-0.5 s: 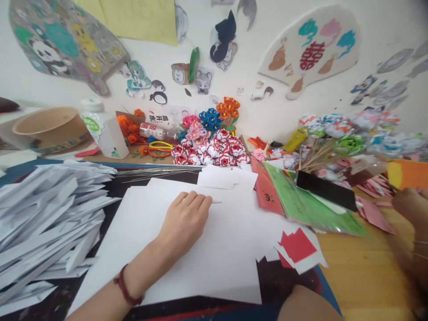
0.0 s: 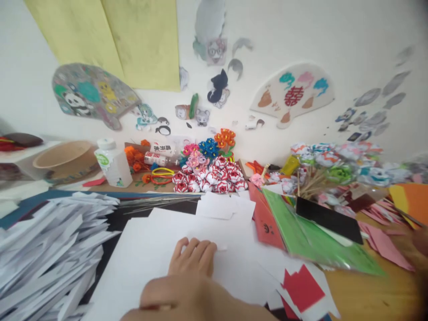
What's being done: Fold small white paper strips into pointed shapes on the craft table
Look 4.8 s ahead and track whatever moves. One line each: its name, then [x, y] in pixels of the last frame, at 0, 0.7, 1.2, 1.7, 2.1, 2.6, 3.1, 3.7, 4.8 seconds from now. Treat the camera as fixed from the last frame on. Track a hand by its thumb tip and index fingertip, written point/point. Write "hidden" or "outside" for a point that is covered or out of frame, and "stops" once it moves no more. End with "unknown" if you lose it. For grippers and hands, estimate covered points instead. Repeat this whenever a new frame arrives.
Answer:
small folded white paper: [220, 248] [211, 222] [202, 226] [197, 233] [198, 236] [198, 248] [200, 245] [207, 237] [214, 218]
left hand: [204, 250]/[214, 249] [203, 229]/[205, 225] [208, 225]/[208, 220] [205, 227]/[201, 226] [203, 226]/[200, 229] [199, 221]/[199, 224] [201, 222]/[200, 228] [208, 227]/[205, 237] [209, 226]/[207, 234]

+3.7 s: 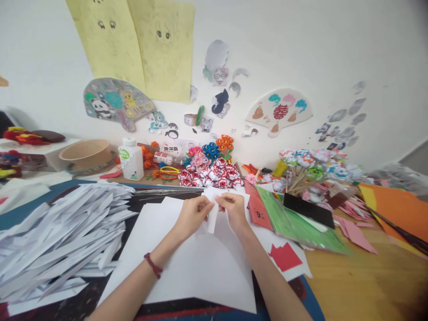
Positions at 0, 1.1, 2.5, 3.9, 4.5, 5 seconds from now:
small folded white paper: [213, 213] [218, 200] [207, 209] [212, 214] [206, 213] [202, 214]
left hand: [214, 204]/[211, 213] [214, 204]/[213, 212] [201, 197]/[204, 194] [204, 196]/[204, 199] [201, 198]/[201, 199] [198, 199]/[198, 200]
right hand: [217, 196]/[220, 205] [229, 188]/[228, 195] unknown

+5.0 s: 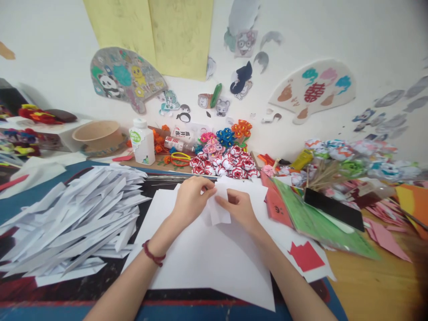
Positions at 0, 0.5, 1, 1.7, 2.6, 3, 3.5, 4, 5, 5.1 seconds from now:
small folded white paper: [219, 205] [217, 208] [221, 212] [225, 210] [226, 211] [227, 208] [234, 185] [232, 179] [228, 179] [228, 179]
left hand: [215, 189]/[215, 190] [213, 191]/[213, 194] [214, 190]/[215, 194] [215, 189]/[215, 194] [216, 189]/[215, 197] [217, 188]/[217, 195] [222, 194]/[220, 198] [219, 195]/[221, 185] [222, 191]/[221, 193] [222, 190]/[222, 192]
right hand: [218, 197]/[231, 206] [216, 198]/[218, 204] [218, 199]/[226, 207] [221, 196]/[234, 206] [222, 194]/[222, 199] [222, 196]/[230, 205] [242, 182]/[238, 177] [232, 189]/[232, 197] [228, 193]/[228, 198] [228, 192]/[228, 198]

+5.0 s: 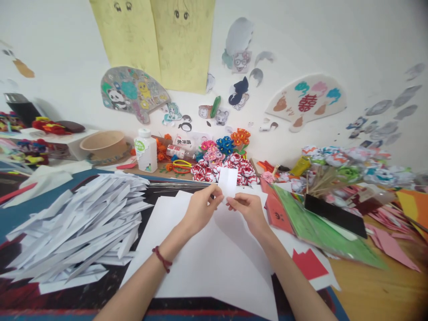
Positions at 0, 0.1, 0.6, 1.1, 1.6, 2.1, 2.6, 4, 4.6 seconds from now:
small folded white paper: [227, 185] [227, 185] [229, 186] [233, 187] [238, 187] [238, 187] [239, 187] [226, 210] [229, 208]
left hand: [222, 197]/[221, 199] [222, 196]/[222, 198] [221, 196]/[224, 197] [222, 197]/[225, 193] [228, 196]/[225, 195] [232, 202]/[226, 209] [227, 197]/[224, 205] [219, 194]/[220, 196] [224, 192]/[223, 194]
right hand: [228, 199]/[228, 204] [228, 198]/[228, 204] [227, 200]/[226, 204] [228, 201]/[227, 204] [232, 198]/[231, 202] [233, 199]/[233, 202] [232, 201]/[233, 205] [227, 201]/[235, 212] [228, 201]/[241, 212]

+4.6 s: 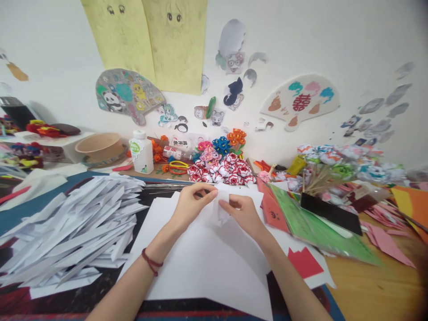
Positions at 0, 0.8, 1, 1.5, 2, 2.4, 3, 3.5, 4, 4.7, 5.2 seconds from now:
small folded white paper: [223, 208] [222, 215] [223, 216] [224, 216] [226, 217] [225, 221] [226, 221] [235, 207] [220, 196] [225, 188] [224, 191]
left hand: [217, 192]/[217, 194] [221, 200]/[216, 203] [217, 197]/[216, 202] [216, 197]/[216, 200] [219, 198]/[219, 203] [217, 200]/[217, 204] [216, 200]/[217, 204] [217, 204]/[217, 209] [212, 191]/[210, 192] [217, 202]/[218, 196] [215, 203]/[219, 206]
right hand: [222, 201]/[235, 211] [220, 204]/[237, 212] [220, 205]/[233, 214] [221, 205]/[238, 211] [222, 206]/[240, 211] [219, 208]/[235, 213] [219, 206]/[229, 214] [232, 193]/[232, 197] [225, 197]/[225, 191] [225, 197]/[226, 204] [224, 199]/[228, 208]

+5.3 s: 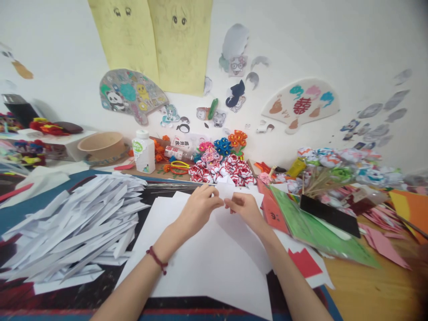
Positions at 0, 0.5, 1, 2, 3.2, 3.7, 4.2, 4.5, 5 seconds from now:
small folded white paper: [225, 190] [229, 187] [230, 190] [230, 193] [227, 196] [224, 209] [219, 224] stops
left hand: [219, 202]/[223, 204] [222, 197]/[220, 201] [222, 196]/[218, 203] [218, 195]/[218, 203] [216, 201]/[214, 206] [219, 206]/[218, 205] [212, 222]/[214, 218] [210, 221]/[214, 218] [208, 218]/[214, 218]
right hand: [225, 199]/[228, 208] [228, 198]/[225, 202] [226, 201]/[225, 206] [225, 203]/[225, 207] [238, 191]/[233, 192] [232, 202]/[231, 207] [227, 224]/[229, 227] [229, 227]/[228, 222] [229, 222]/[227, 220]

